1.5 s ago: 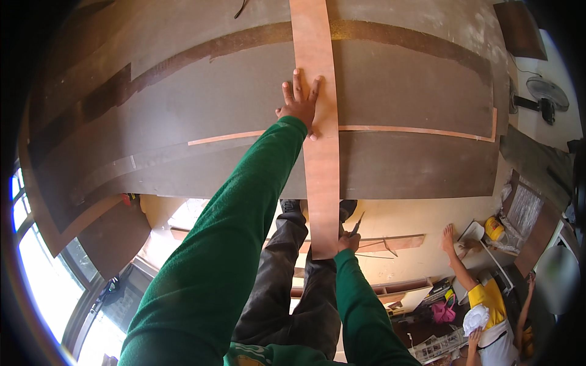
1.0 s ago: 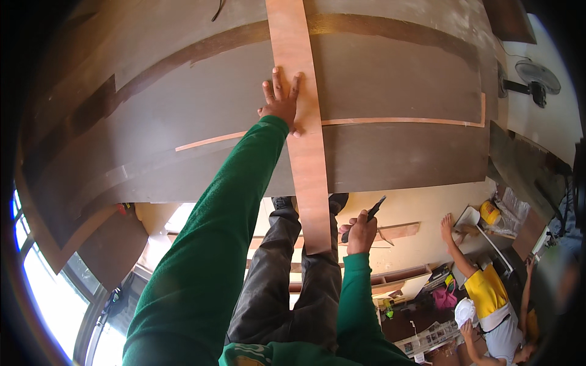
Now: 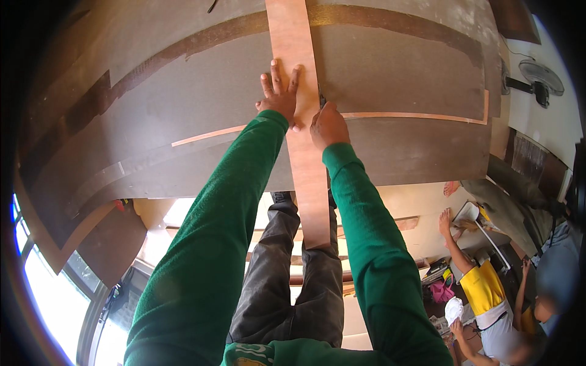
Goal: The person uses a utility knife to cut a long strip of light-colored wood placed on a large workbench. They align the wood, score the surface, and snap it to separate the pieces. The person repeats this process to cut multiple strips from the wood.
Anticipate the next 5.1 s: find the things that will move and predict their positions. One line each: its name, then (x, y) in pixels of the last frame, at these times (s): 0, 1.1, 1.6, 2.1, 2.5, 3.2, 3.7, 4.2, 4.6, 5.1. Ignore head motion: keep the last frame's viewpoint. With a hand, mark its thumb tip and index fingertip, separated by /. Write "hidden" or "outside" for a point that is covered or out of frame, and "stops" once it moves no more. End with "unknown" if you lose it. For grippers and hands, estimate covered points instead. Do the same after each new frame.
black utility knife: (322, 102) (327, 136) (330, 115) (322, 102) (321, 105) (325, 101) (319, 97) (341, 137) (323, 98) (321, 92)
right hand: (318, 113)/(327, 113) (327, 151)/(333, 147) (324, 127)/(334, 128) (316, 117)/(326, 112) (317, 117)/(323, 115) (321, 119)/(332, 114) (314, 113)/(320, 108) (339, 155)/(348, 151) (319, 116)/(330, 111) (314, 111)/(321, 106)

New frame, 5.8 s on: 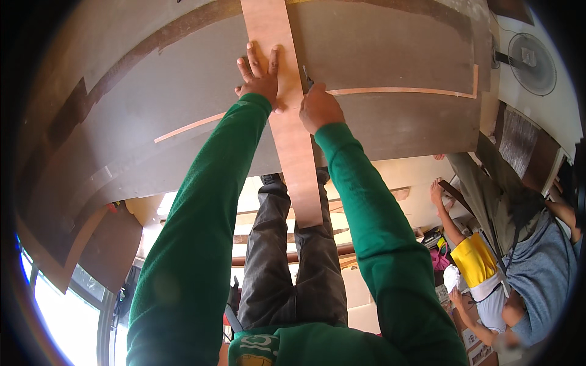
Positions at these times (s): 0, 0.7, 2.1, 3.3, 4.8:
wide light wood plank: (282, 77) (282, 76) (280, 76) (266, 65) (366, 137)
black utility knife: (309, 83) hidden hidden (339, 275) (350, 262)
left hand: (280, 110)/(275, 48) (278, 106)/(275, 45) (279, 107)/(275, 47) (290, 101)/(242, 90) (453, 138)/(372, 84)
right hand: (307, 101)/(318, 97) (297, 89)/(300, 89) (294, 90)/(297, 90) (333, 278)/(332, 277) (344, 263)/(340, 264)

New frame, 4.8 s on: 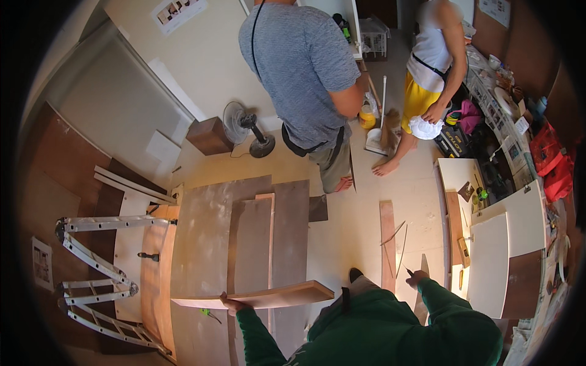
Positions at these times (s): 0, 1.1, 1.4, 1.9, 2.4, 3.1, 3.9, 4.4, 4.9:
wide light wood plank: (236, 301) (267, 347) (294, 331) (289, 292) (277, 269) (276, 268) (268, 283) (266, 275) (267, 277)
black utility knife: (411, 274) (271, 247) (269, 230) (268, 190) (260, 176) (269, 181) (307, 265) (316, 283) (275, 282)
left hand: (222, 291)/(232, 294) (238, 346)/(248, 348) (262, 332)/(282, 337) (261, 287)/(281, 300) (248, 251)/(267, 267) (265, 316)/(247, 312) (263, 313)/(245, 306) stops
right hand: (405, 282)/(413, 282) (268, 259)/(271, 256) (262, 236)/(272, 236) (263, 201)/(274, 199) (255, 183)/(265, 182) (266, 189)/(270, 185) (303, 271)/(307, 271) (314, 291)/(318, 287) (275, 287)/(278, 283)

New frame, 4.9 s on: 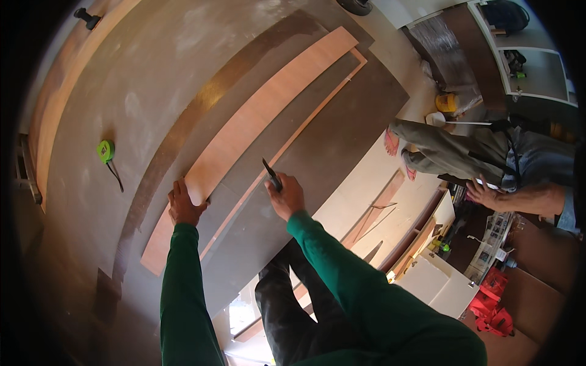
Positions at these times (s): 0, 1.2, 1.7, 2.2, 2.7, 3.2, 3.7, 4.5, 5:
wide light wood plank: (233, 139) (238, 128) (237, 132) (243, 125) (243, 125) (243, 125) (244, 131) (297, 62) (298, 52)
black utility knife: (274, 178) (254, 129) (274, 133) (394, 182) (417, 120) (376, 37) (343, 39) (353, 39) (352, 37)
left hand: (204, 206)/(181, 179) (200, 211)/(177, 186) (203, 212)/(178, 186) (220, 192)/(186, 166) (335, 124)/(302, 105) (342, 120)/(304, 104) (335, 112)/(298, 110) (319, 70)/(292, 104) unknown
right hand: (269, 186)/(275, 180) (262, 139)/(256, 118) (274, 141)/(277, 126) (384, 181)/(386, 180) (406, 120)/(406, 122) (367, 32)/(363, 37) (336, 41)/(337, 46) (338, 36)/(338, 40) (338, 35)/(338, 38)

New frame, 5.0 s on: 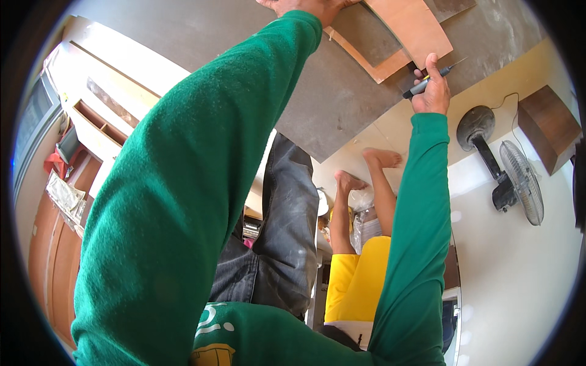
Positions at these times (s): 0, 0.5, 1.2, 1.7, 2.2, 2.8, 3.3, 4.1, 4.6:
wide light wood plank: (403, 14) (406, 17) outside outside outside outside outside outside outside
black utility knife: (428, 81) (429, 82) (422, 90) (424, 103) (436, 115) (439, 119) (430, 123) (435, 128) (435, 122)
right hand: (431, 54)/(427, 61) (431, 56)/(427, 62) (426, 63)/(421, 68) (433, 74)/(430, 81) (441, 91)/(440, 96) (445, 95)/(443, 100) (440, 99)/(437, 101) (445, 103)/(442, 106) (443, 100)/(440, 102)

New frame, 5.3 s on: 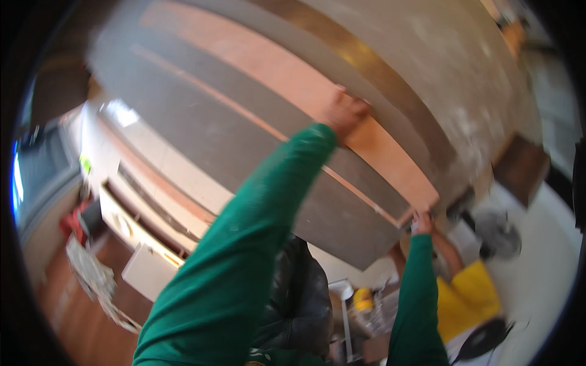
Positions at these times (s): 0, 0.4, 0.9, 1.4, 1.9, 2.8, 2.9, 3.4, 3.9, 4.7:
wide light wood plank: (307, 90) (310, 100) (313, 100) (311, 114) (283, 97) (270, 84) (270, 80) (303, 92) (318, 106) (328, 130)
black utility knife: (414, 222) (413, 199) (314, 241) (264, 225) (212, 208) (103, 164) (123, 168) (161, 142) (209, 140) (363, 198)
left hand: (332, 140)/(355, 110) (331, 126)/(350, 106) (333, 125)/(353, 108) (337, 127)/(354, 124) (347, 120)/(362, 124) (352, 117)/(365, 123) (353, 119)/(365, 124) (347, 116)/(364, 120) (348, 128)/(364, 138) (350, 141)/(368, 146)
right hand: (410, 202)/(407, 201) (406, 195)/(404, 202) (321, 227)/(314, 224) (271, 222)/(274, 212) (83, 143)/(96, 154) (91, 151)/(96, 158) (112, 152)/(113, 159) (155, 150)/(168, 130) (198, 139)/(208, 135) (364, 190)/(353, 184)

